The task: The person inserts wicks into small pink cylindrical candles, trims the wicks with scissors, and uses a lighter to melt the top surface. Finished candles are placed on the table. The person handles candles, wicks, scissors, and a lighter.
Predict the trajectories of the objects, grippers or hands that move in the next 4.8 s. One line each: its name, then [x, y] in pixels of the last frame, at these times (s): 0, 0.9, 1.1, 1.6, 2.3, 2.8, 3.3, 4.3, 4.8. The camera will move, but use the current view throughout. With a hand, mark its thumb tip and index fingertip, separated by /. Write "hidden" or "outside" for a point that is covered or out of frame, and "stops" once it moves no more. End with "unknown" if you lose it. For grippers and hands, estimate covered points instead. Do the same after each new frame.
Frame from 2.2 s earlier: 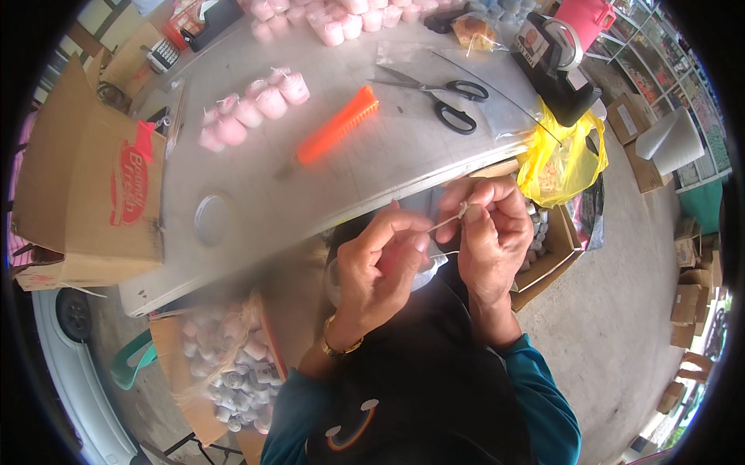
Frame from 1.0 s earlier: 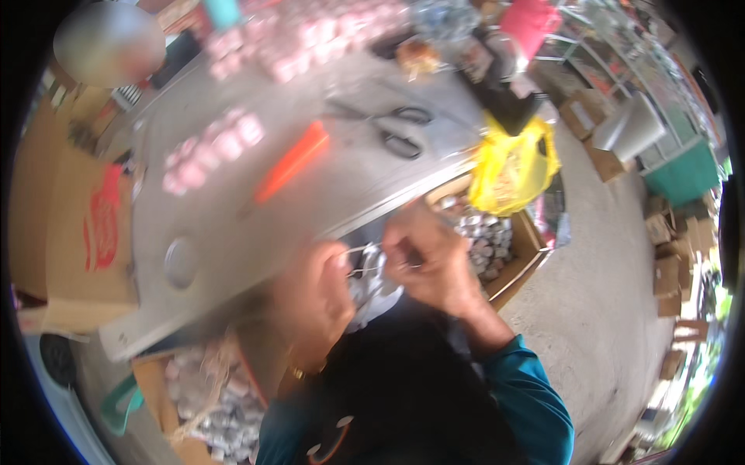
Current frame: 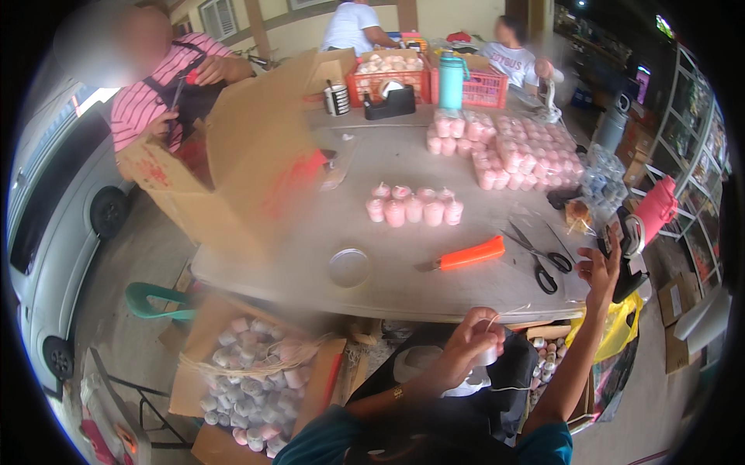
small pink cylindrical candle: [487, 353] [517, 338] [524, 344] [509, 330] [507, 331] [498, 330] [506, 343] stops
white string wick: [494, 322] [507, 373] [519, 372] [511, 363] [477, 321] [533, 344] [510, 343] [505, 343] [504, 342]
left hand: [495, 342]/[498, 314] [518, 360]/[524, 318] [524, 368]/[530, 330] [525, 350]/[521, 319] [522, 347]/[520, 320] [524, 340]/[518, 322] [535, 343]/[527, 337] [522, 349]/[516, 344] [520, 349]/[515, 345]
right hand: [597, 249]/[613, 232] [654, 289]/[687, 270] [530, 405]/[590, 360] [512, 403]/[543, 353] [504, 352]/[513, 332] [556, 365]/[548, 359] [554, 350]/[548, 348] [546, 344]/[534, 351] [543, 343]/[533, 351]

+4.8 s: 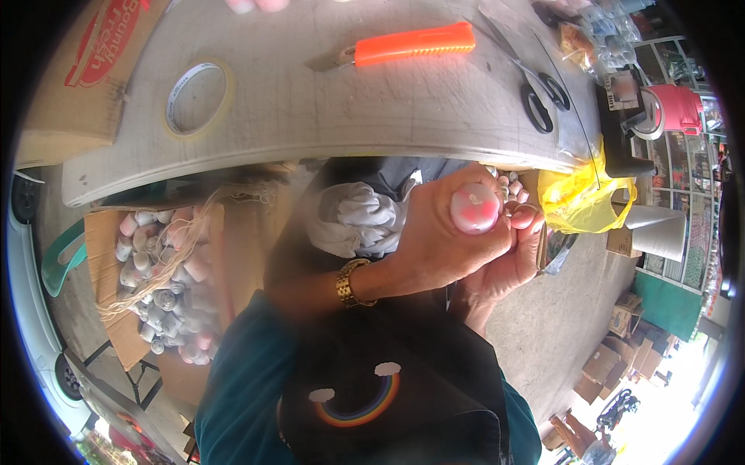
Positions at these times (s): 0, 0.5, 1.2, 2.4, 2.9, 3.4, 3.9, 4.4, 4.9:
small pink cylindrical candle: [475, 208] [474, 208] [466, 202] [465, 213] [390, 195] [448, 202] [468, 200] [465, 205] [484, 208]
white string wick: [475, 200] [474, 199] [467, 194] [465, 206] [463, 200] [492, 185] [474, 198] [396, 176] [406, 172]
black-handled scissors: [529, 78] [529, 78] [529, 78] [529, 78] [529, 78] [519, 80] [596, 124] [602, 222] [609, 271]
left hand: [502, 221]/[495, 214] [503, 222]/[496, 215] [494, 217]/[488, 209] [490, 233]/[484, 223] [446, 213]/[434, 194] [469, 236]/[471, 181] [498, 221]/[491, 189] [494, 212]/[484, 188] [500, 227]/[494, 204]
right hand: [534, 214]/[519, 224] [537, 211]/[517, 220] [534, 205]/[509, 213] [537, 216]/[507, 222] [567, 203]/[536, 188] [523, 85]/[528, 76] [578, 119]/[577, 117] [573, 198]/[568, 174] [599, 277]/[591, 244]

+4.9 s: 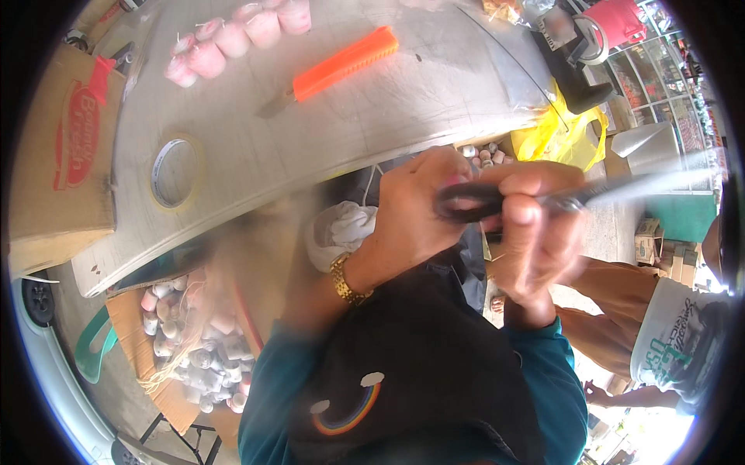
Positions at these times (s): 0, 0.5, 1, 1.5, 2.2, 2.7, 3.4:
small pink cylindrical candle: [454, 186] [450, 192] [446, 182] [458, 198] [455, 182] [443, 181] [402, 163]
white string wick: [372, 179] [365, 181] [364, 182] [372, 181] [360, 184] [443, 176] [474, 204]
black-handled scissors: [553, 200] [553, 216] [613, 252] [564, 212] [569, 204] [513, 130] [435, 53]
left hand: [476, 198]/[461, 179] [460, 188]/[453, 174] [463, 181]/[448, 170] [472, 191]/[462, 179] [474, 163]/[456, 156] [480, 194]/[466, 146] [457, 171]/[426, 138]
right hand: [564, 210]/[550, 183] [556, 216]/[541, 173] [500, 195]/[504, 177] [554, 215]/[544, 192] [603, 187]/[607, 165] [506, 127]/[505, 124] [498, 225]/[463, 214]

